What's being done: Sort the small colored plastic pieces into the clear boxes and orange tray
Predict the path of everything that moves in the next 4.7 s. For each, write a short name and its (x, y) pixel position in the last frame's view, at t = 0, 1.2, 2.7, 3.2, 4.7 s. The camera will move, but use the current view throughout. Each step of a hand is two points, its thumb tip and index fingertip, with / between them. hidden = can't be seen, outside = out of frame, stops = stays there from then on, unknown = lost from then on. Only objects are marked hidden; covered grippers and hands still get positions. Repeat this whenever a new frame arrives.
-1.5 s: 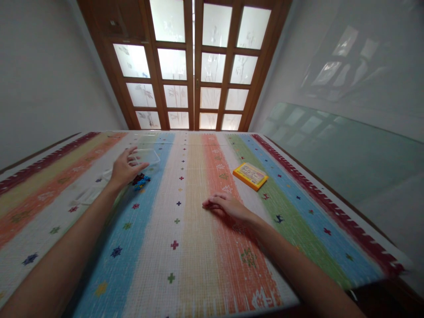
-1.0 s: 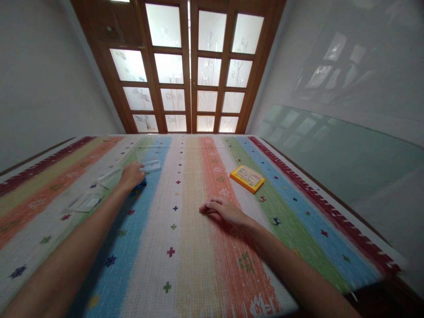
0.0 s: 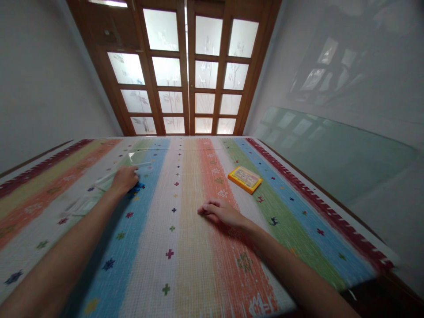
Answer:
clear plastic hinged box: (246, 177) (246, 177) (241, 176) (244, 175) (190, 215)
left hand: (132, 176)/(137, 173) (139, 186)/(140, 180) (142, 185)/(146, 184) (142, 184)/(144, 184) (197, 227)/(196, 204)
right hand: (200, 208)/(201, 213) (200, 212)/(200, 216) (231, 182)/(231, 178) (238, 181)/(246, 172) (199, 225)/(190, 210)

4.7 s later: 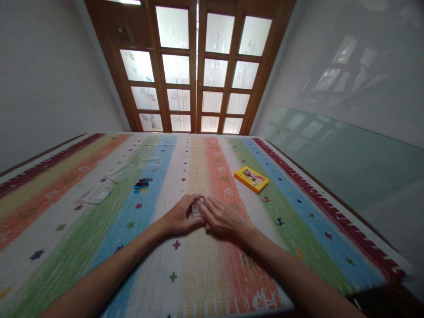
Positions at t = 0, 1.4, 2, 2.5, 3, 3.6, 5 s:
clear plastic hinged box: (198, 208) (206, 210) (166, 184) (122, 173) (132, 170) (129, 173) (184, 164)
left hand: (204, 221)/(203, 199) (202, 223)/(201, 189) (162, 188)/(158, 169) (122, 183)/(115, 164) (127, 185)/(130, 168) (126, 188)/(138, 175) (174, 175)/(177, 178)
right hand: (205, 219)/(197, 205) (220, 186)/(218, 186) (218, 191)/(216, 195) (216, 193)/(216, 198) (215, 194)/(217, 198) stops

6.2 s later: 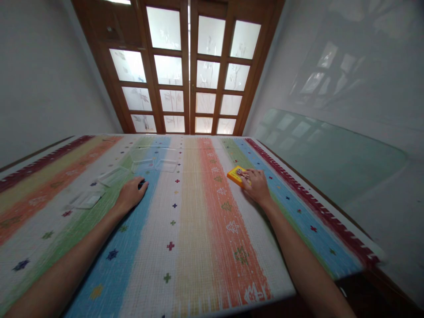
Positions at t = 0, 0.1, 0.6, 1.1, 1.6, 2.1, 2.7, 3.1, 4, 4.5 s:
orange hinged tray box: (241, 177) (241, 177) (239, 178) (231, 186) (225, 200) (219, 212) (167, 186) (117, 168) (112, 162) (113, 165)
pile of small colored plastic pieces: (140, 185) (139, 185) (139, 185) (138, 185) (133, 191) stops
left hand: (147, 183)/(146, 182) (144, 183)/(145, 183) (144, 183)/(144, 186) (144, 184)/(143, 181) (176, 200)/(172, 184) (211, 221)/(215, 200) (156, 185)/(155, 174) (103, 171)/(99, 160) (103, 176)/(103, 162) (109, 186)/(107, 174)
right hand: (242, 178)/(240, 175) (241, 179)/(241, 174) (235, 185)/(243, 176) (235, 177)/(235, 180) (239, 172)/(238, 184) (233, 172)/(227, 182) (222, 182)/(218, 186) (216, 188)/(214, 196) stops

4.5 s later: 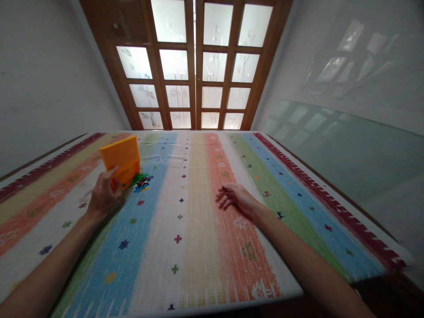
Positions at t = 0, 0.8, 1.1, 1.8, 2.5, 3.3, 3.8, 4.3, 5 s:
orange hinged tray box: (122, 160) (135, 159) (168, 167) (206, 187) (207, 181) (206, 181) (203, 166) (198, 160) (198, 161)
left hand: (119, 180)/(117, 169) (120, 182)/(124, 176) (158, 178)/(157, 162) (187, 187)/(189, 179) (156, 179)/(149, 173) (153, 178)/(154, 178) (152, 177)/(152, 180) (152, 177)/(153, 176) (186, 190)/(191, 186)
right hand: (222, 187)/(220, 193) (220, 187)/(219, 193) (217, 191)/(219, 188) (207, 208)/(213, 214) (207, 200)/(215, 205) (207, 200)/(215, 204) (202, 181)/(206, 184) (198, 173)/(201, 175) (220, 193)/(219, 188)

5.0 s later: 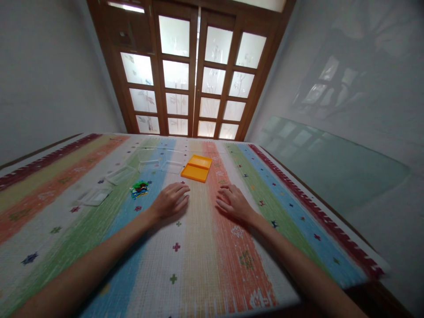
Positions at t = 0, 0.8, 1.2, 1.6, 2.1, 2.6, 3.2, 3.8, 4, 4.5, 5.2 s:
left hand: (186, 197)/(191, 194) (186, 215)/(191, 200) stops
right hand: (218, 201)/(217, 196) (210, 218)/(206, 204) stops

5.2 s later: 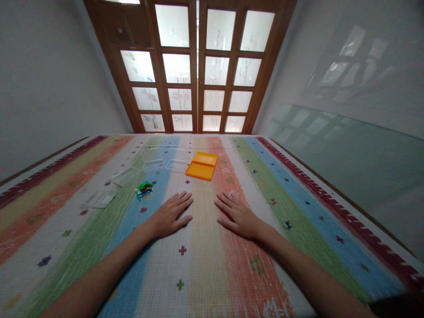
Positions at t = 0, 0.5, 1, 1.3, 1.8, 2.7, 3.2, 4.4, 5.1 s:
pile of small colored plastic pieces: (144, 190) (144, 190) (144, 190) (144, 190) (149, 186) (211, 218) hidden (206, 223) (206, 223)
left hand: (191, 219)/(195, 199) (190, 222)/(195, 201) (190, 222)/(194, 201) (178, 205)/(183, 193) (154, 188)/(151, 183) (214, 225)/(218, 215) (226, 231)/(229, 213) (168, 195)/(166, 204) (160, 196)/(153, 209)
right hand: (218, 221)/(212, 202) (218, 220)/(213, 202) (218, 220)/(213, 202) (218, 220)/(213, 202) (217, 220)/(212, 202) (223, 210)/(214, 201) (227, 205)/(216, 200) (229, 203)/(220, 203) (213, 189)/(210, 186)

